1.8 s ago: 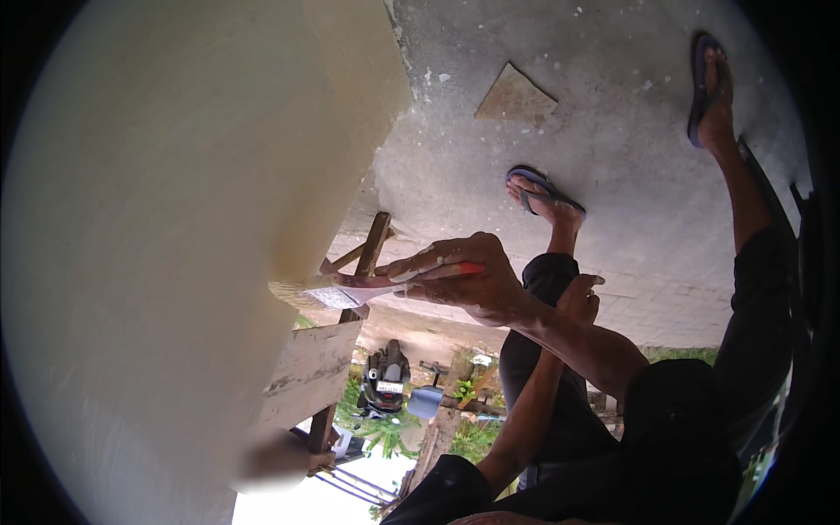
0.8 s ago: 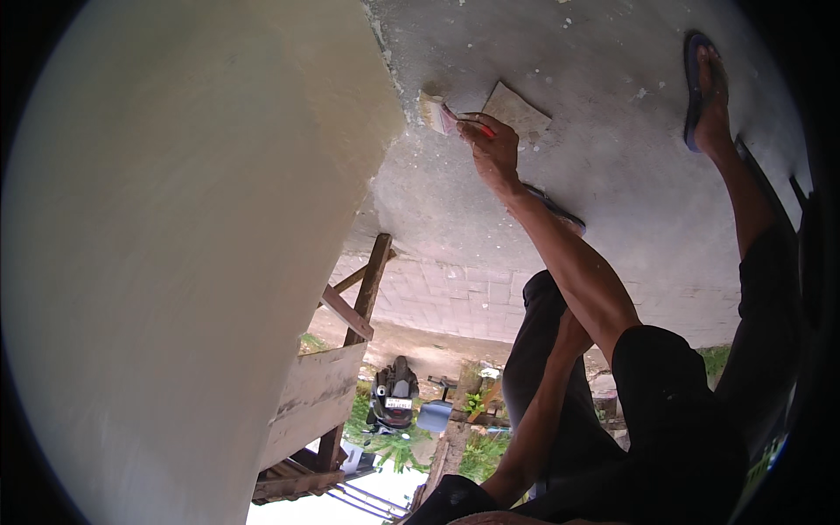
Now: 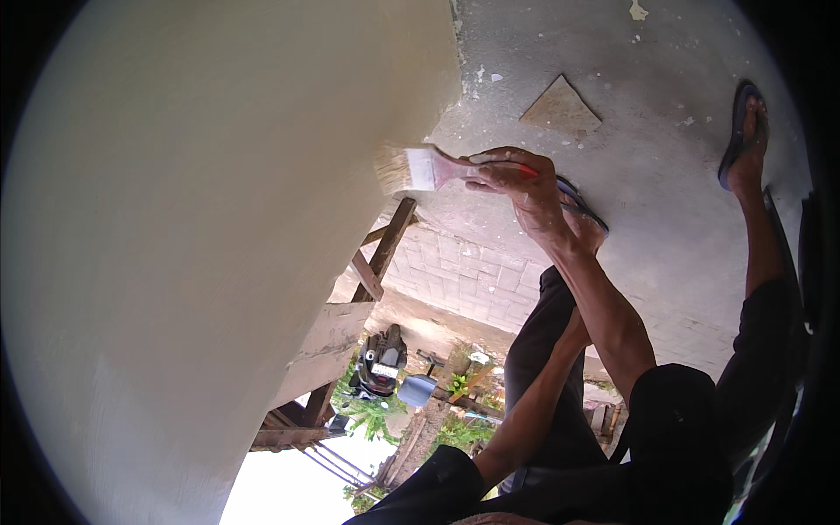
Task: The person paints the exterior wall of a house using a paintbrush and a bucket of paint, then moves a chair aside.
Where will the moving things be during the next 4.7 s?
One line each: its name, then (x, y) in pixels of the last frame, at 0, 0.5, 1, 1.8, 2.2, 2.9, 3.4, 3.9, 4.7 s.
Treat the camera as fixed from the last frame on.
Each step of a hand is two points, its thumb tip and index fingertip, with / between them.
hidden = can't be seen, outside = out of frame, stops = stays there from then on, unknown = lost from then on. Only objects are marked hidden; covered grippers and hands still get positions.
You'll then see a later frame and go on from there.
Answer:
paintbrush with red-tipped handle: (449, 168) (348, 425) (673, 60) hidden hidden hidden (495, 52) (242, 236) (91, 424)
left hand: (604, 310)/(613, 292) (601, 320)/(614, 301) (607, 322)/(622, 307) (668, 319)/(682, 301) (663, 327)/(675, 308) (625, 336)/(635, 316) (624, 326)/(631, 302) (601, 347)/(604, 324) (600, 353)/(599, 327)
right hand: (485, 172)/(478, 158) (409, 436)/(396, 418) (694, 71)/(690, 62) unknown

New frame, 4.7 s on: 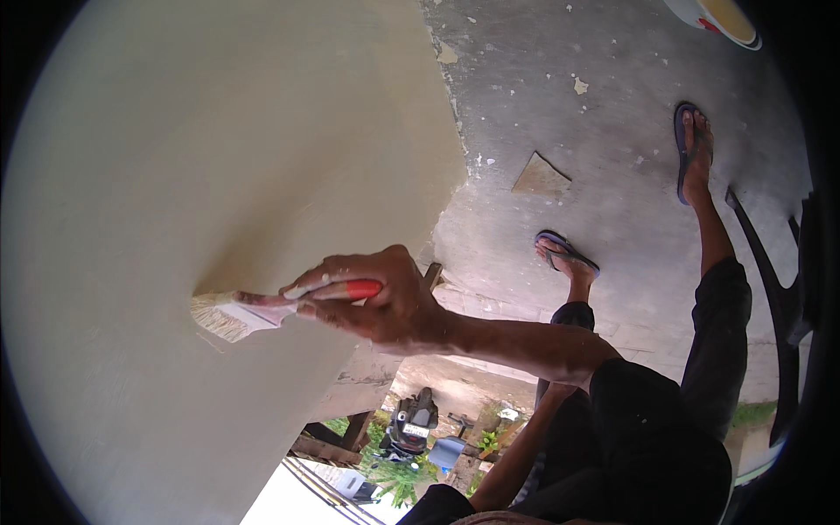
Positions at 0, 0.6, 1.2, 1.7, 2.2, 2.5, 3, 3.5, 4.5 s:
paintbrush with red-tipped handle: (273, 307) (310, 233) (439, 138) (271, 287) (451, 100) outside outside hidden (408, 104)
left hand: (587, 360)/(583, 340) (574, 362)/(572, 345) (569, 356)/(576, 336) (556, 350)/(568, 335) (570, 356)/(578, 323) (588, 346)/(596, 321) (628, 311)/(633, 295) (666, 327)/(664, 300) (573, 312)/(575, 291)
right hand: (308, 319)/(295, 294) (324, 252)/(318, 233) (460, 130)/(460, 128) (293, 325)/(286, 293) (464, 93)/(462, 95) outside unknown

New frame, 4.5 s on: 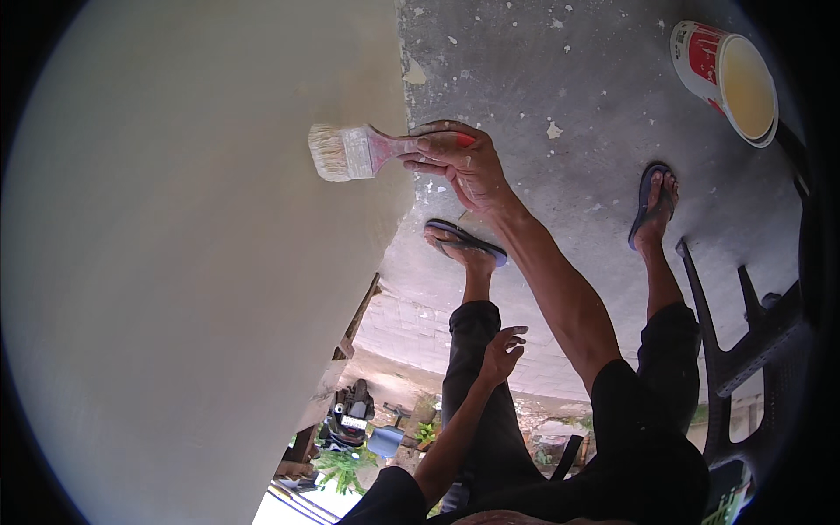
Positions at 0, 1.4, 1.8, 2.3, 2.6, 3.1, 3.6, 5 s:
paintbrush with red-tipped handle: (386, 148) (369, 180) (439, 138) (406, 207) (458, 169) (449, 205) (771, 114) (753, 105)
left hand: (519, 348)/(523, 328) (482, 371)/(488, 342) (487, 368)/(498, 335) (494, 378)/(501, 348) (495, 373)/(501, 342) (497, 384)/(508, 355) (491, 371)/(502, 352) (514, 370)/(518, 353)
right hand: (424, 144)/(418, 134) (380, 192)/(383, 179) (454, 139)/(452, 136) (438, 210)/(432, 203) (464, 173)/(463, 171) (472, 215)/(468, 209) (782, 134)/(779, 127) (764, 100)/(760, 105)

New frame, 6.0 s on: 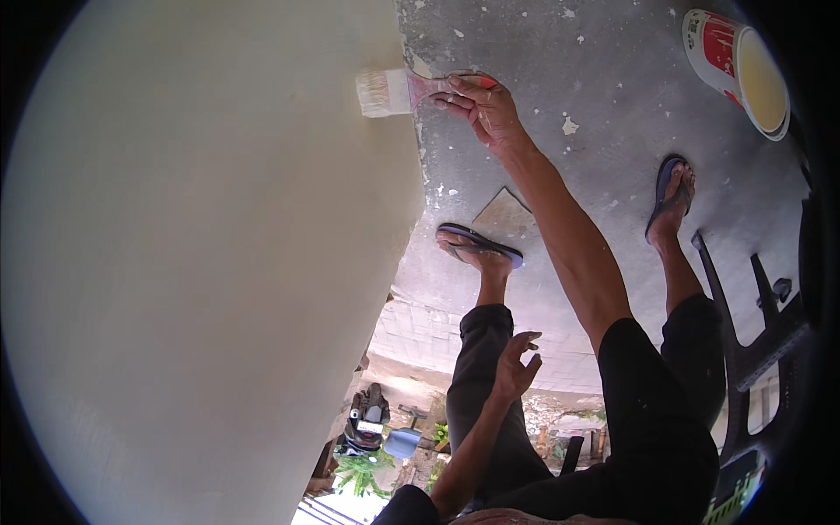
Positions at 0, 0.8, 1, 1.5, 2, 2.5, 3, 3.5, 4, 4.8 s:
paintbrush with red-tipped handle: (421, 89) (386, 79) (420, 57) (316, 79) (361, 106) (399, 55) (684, 107) hidden hidden hidden
left hand: (538, 357)/(538, 333) (529, 359)/(531, 334) (531, 363)/(532, 335) (515, 364)/(518, 338) (513, 369)/(515, 341) (511, 370)/(518, 337) (526, 368)/(531, 345) (517, 444)/(508, 418) (523, 420)/(516, 410) (528, 411)/(517, 404)
right hand: (453, 82)/(451, 79) (413, 83)/(402, 75) (436, 54)/(436, 55) (378, 58)/(370, 58) (378, 107)/(375, 106) (434, 44)/(432, 45) (721, 116)/(709, 109) unknown

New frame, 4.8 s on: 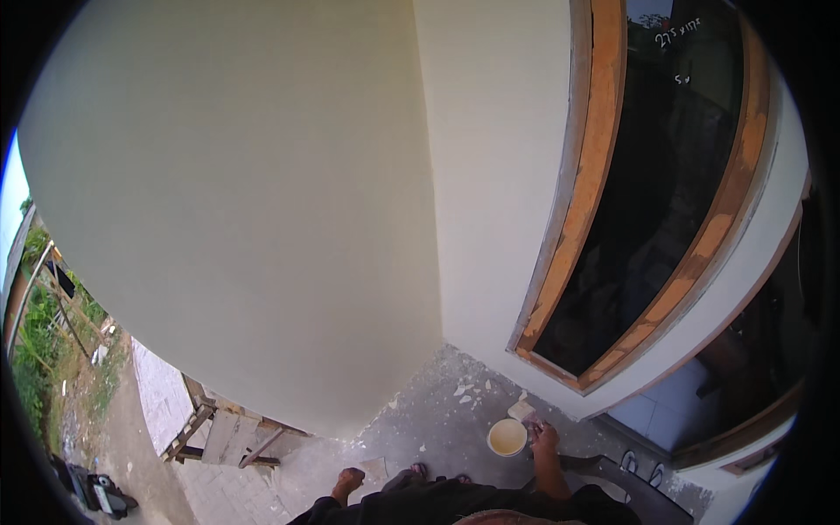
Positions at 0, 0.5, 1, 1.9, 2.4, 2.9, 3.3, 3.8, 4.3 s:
paintbrush with red-tipped handle: (529, 420) (521, 432) (504, 433) (510, 434) (515, 447) (501, 423) (508, 432) (420, 397) (398, 376)
left hand: (361, 483)/(358, 478) (357, 465)/(359, 464) (395, 469)/(399, 463) (407, 478)/(413, 473) (411, 485)/(416, 480) (408, 489)/(409, 490) (404, 486)/(405, 485) (403, 482)/(403, 482) (391, 499)/(390, 496)
right hand: (544, 420)/(541, 418) (533, 435)/(534, 435) (507, 430)/(509, 432) (511, 432)/(515, 432) (521, 443)/(523, 445) (501, 425)/(506, 426) (514, 435)/(517, 437) (425, 401)/(424, 399) (401, 381)/(400, 380)

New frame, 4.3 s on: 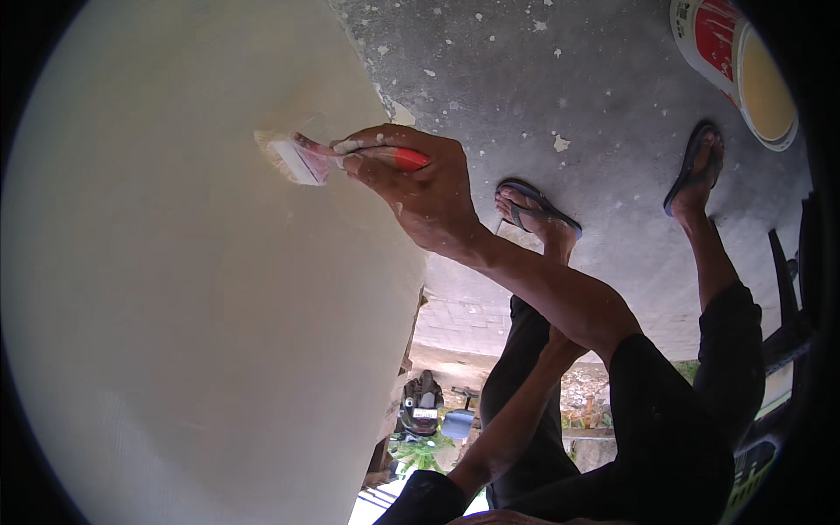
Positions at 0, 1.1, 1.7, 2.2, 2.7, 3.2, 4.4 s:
paintbrush with red-tipped handle: (323, 157) (411, 52) (290, 86) (352, 42) (370, 20) (241, 82) (741, 66)
left hand: (598, 332)/(591, 311) (604, 318)/(596, 306) (598, 311)/(592, 299) (596, 313)/(591, 309) (597, 310)/(593, 304) (584, 303)/(587, 297) (601, 332)/(606, 310)
right hand: (349, 160)/(346, 151) (427, 44)/(424, 45) (343, 49)/(335, 46) (349, 40)/(351, 40) (390, 1)/(390, 4) (262, 60)/(268, 55) (739, 67)/(741, 66)

